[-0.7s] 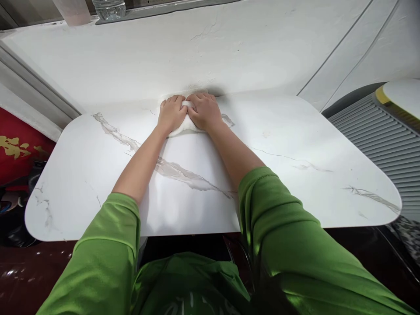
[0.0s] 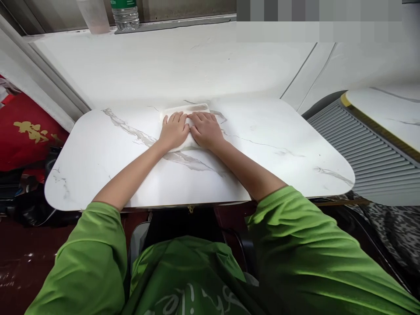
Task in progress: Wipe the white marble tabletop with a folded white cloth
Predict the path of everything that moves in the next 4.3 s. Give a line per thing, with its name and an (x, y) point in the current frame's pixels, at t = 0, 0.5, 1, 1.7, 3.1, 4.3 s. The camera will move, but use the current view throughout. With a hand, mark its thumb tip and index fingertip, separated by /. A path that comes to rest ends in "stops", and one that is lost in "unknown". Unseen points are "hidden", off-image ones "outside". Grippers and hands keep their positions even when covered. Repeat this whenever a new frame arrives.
folded white cloth: (188, 127) (167, 168) (156, 132) (157, 114) (129, 172) (133, 117)
left hand: (185, 125)/(189, 117) (166, 164)/(167, 150) (153, 130)/(159, 122) (154, 109)/(158, 104) (123, 163)/(127, 151) (129, 113)/(134, 108)
right hand: (191, 124)/(186, 119) (172, 166)/(165, 152) (161, 130)/(155, 126) (159, 107)/(156, 106) (127, 164)/(126, 155) (134, 111)/(132, 111)

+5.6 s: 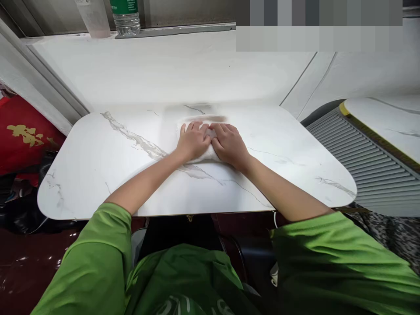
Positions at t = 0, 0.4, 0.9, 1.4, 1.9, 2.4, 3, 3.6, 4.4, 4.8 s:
folded white cloth: (205, 140) (198, 120) (200, 117) (201, 117) (204, 133) (257, 173) (273, 157) (258, 135) (242, 121) (238, 116)
left hand: (206, 136)/(209, 128) (198, 114)/(202, 110) (197, 109)/(202, 104) (197, 109)/(200, 103) (206, 130)/(206, 122) (269, 177)/(259, 157) (284, 157)/(274, 142) (261, 133)/(259, 125) (246, 116)/(247, 110) (244, 110)/(242, 106)
right hand: (213, 138)/(205, 130) (203, 114)/(199, 112) (201, 108)/(196, 106) (201, 107)/(196, 105) (212, 131)/(203, 124) (274, 176)/(254, 162) (291, 157)/(270, 148) (268, 133)/(255, 124) (253, 116)/(243, 109) (249, 112)/(240, 104)

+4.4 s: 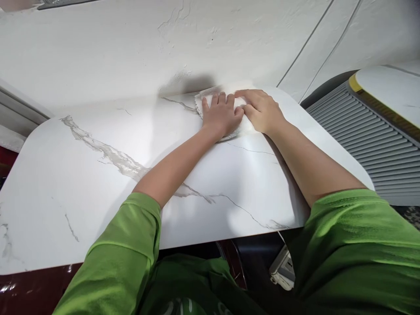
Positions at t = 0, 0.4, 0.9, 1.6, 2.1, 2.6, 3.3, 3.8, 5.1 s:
folded white cloth: (231, 114) (226, 108) (224, 107) (217, 117) (214, 175) (208, 176) (195, 123) (194, 112) (190, 119)
left hand: (235, 108)/(236, 98) (232, 100)/(230, 94) (232, 97)/(234, 87) (221, 113)/(222, 101) (215, 179)/(217, 158) (214, 174)/(216, 156) (193, 117)/(198, 110) (192, 103)/(196, 98) (188, 113)/(191, 104)
right hand: (243, 107)/(231, 98) (238, 102)/(227, 92) (235, 99)/(223, 91) (230, 111)/(218, 103) (223, 180)/(214, 160) (223, 174)/(207, 160) (199, 115)/(192, 108) (194, 98)/(191, 98) (196, 109)/(190, 106)

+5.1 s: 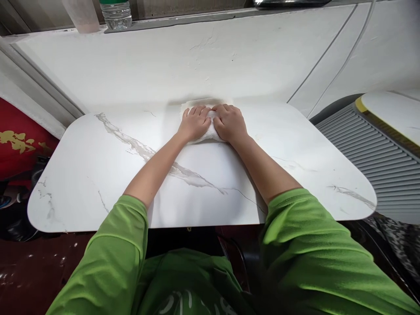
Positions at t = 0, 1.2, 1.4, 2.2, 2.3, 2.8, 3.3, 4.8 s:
folded white cloth: (208, 123) (194, 185) (194, 172) (185, 124) (185, 122) (186, 119) (186, 119) (161, 151)
left hand: (207, 117)/(210, 110) (196, 183)/(200, 169) (194, 170)/(197, 156) (182, 119)/(187, 115) (182, 117)/(187, 112) (182, 110)/(185, 106) (181, 113)/(185, 108) (157, 144)/(164, 138)
right hand: (215, 114)/(209, 112) (206, 184)/(195, 169) (203, 171)/(195, 158) (189, 117)/(182, 114) (189, 114)/(182, 112) (188, 107)/(183, 105) (188, 108)/(184, 108) (166, 141)/(161, 142)

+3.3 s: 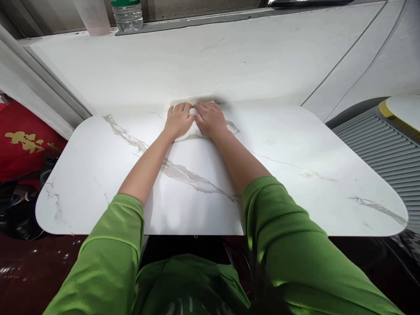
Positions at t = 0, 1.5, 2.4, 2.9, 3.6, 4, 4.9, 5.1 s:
folded white cloth: (194, 121) (168, 154) (157, 124) (145, 151) (120, 185) (110, 164) (116, 130) (116, 130)
left hand: (188, 115)/(192, 110) (164, 147)/(171, 141) (152, 116)/(157, 112) (139, 147)/(145, 137) (113, 183)/(120, 167) (102, 161)/(110, 152) (110, 124)/(117, 118) (110, 123)/(117, 118)
right hand: (196, 110)/(191, 110) (173, 143)/(168, 144) (159, 113)/(156, 114) (145, 143)/(139, 136) (119, 177)/(115, 165) (108, 155)/(107, 151) (116, 120)/(114, 120) (117, 121)/(115, 120)

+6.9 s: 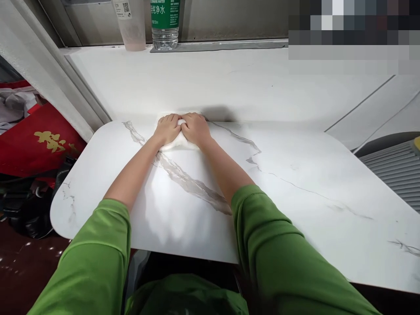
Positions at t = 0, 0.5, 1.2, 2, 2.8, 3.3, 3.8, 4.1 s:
folded white cloth: (180, 133) (182, 137) (222, 210) (221, 136) (241, 191) (250, 200) (244, 141) (243, 137)
left hand: (179, 125)/(182, 120) (179, 132)/(183, 124) (224, 206)/(222, 183) (221, 129)/(224, 124) (245, 188)/(243, 169) (255, 196)/(252, 177) (247, 135)/(247, 128) (246, 130)/(246, 125)
right hand: (185, 123)/(179, 122) (187, 131)/(180, 125) (233, 204)/(218, 182) (228, 130)/(218, 124) (252, 188)/(237, 168) (260, 194)/(243, 173) (252, 135)/(239, 127) (252, 129)/(239, 123)

